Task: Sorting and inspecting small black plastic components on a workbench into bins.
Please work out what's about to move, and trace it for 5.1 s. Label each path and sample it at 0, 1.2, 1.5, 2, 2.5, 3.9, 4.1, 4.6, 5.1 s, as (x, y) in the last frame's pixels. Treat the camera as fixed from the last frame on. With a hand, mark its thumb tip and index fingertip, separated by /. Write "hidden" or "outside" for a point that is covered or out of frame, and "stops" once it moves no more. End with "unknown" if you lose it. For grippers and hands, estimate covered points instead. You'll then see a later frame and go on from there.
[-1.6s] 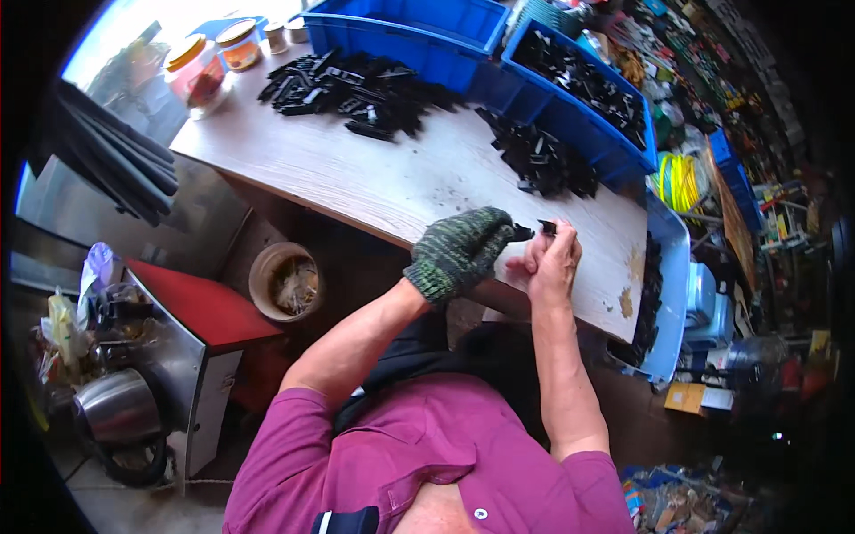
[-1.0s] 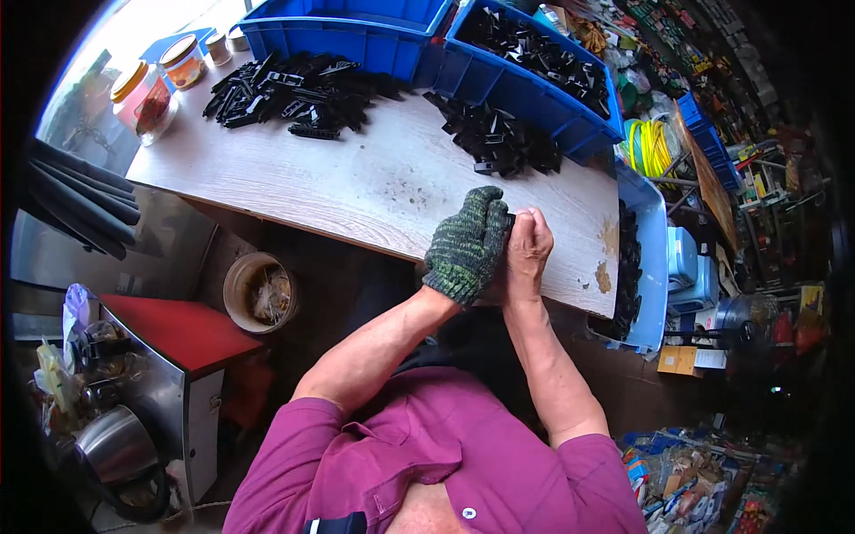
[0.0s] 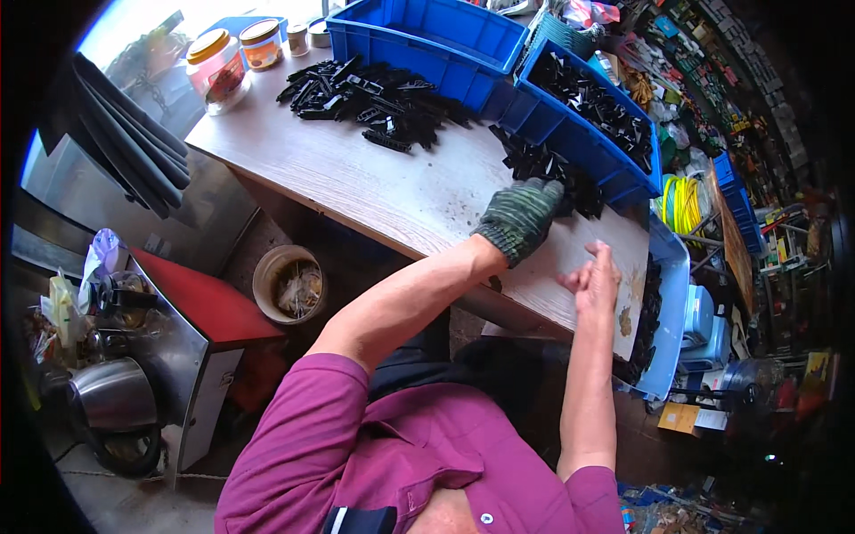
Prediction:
small black plastic clip: hidden (545, 231) (553, 243) (551, 239) (546, 241) (545, 250) (576, 254) (635, 263) hidden
long black plastic piece: hidden hidden hidden hidden hidden (535, 249) (568, 250) (627, 252) hidden
bunch of long black plastic pieces: (397, 129) (397, 129) (397, 129) (398, 130) (416, 151) (421, 146) stops
left hand: (544, 207)/(551, 196) (540, 234)/(545, 205) (541, 249)/(544, 214) (390, 132)/(378, 134) (409, 165)/(401, 161) (530, 238)/(530, 225) (540, 243)/(538, 227) (536, 204)/(537, 195) (541, 223)/(539, 213)
right hand: (604, 242)/(590, 247) (561, 228)/(544, 242) (570, 233)/(546, 235) (569, 233)/(554, 267) (564, 232)/(548, 261) (558, 241)/(547, 255) (562, 244)/(553, 260) (644, 260)/(628, 268) (580, 235)/(577, 234)

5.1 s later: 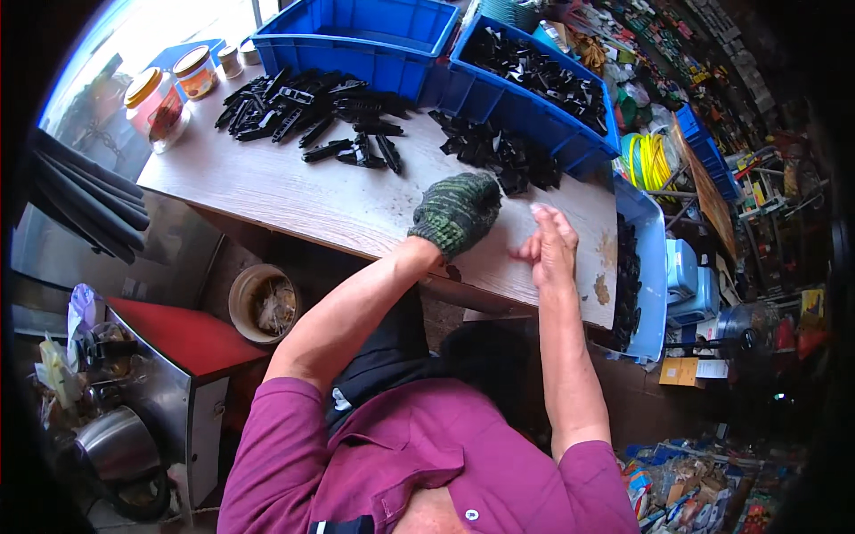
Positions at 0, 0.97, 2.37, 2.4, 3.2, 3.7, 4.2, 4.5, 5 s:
small black plastic clip: hidden (500, 226) (503, 224) (502, 226) (505, 223) (509, 223) (510, 232) stops
long black plastic piece: (389, 154) hidden (426, 174) (427, 175) (422, 202) (484, 232) (496, 233) (503, 233) (507, 236)
left hand: (493, 202)/(490, 193) (400, 169)/(407, 143) (412, 180)/(415, 167) (415, 184)/(419, 172) (418, 209)/(409, 194) (470, 238)/(471, 221) (497, 223)/(496, 210) (489, 221)/(490, 209) (496, 226)/(496, 212)
right hand: (537, 208)/(534, 207) (513, 211)/(508, 229) (516, 212)/(510, 229) (516, 212)/(509, 228) (518, 212)/(511, 229) (525, 214)/(510, 223) (521, 214)/(513, 230) (531, 215)/(518, 235) (532, 219)/(523, 242)

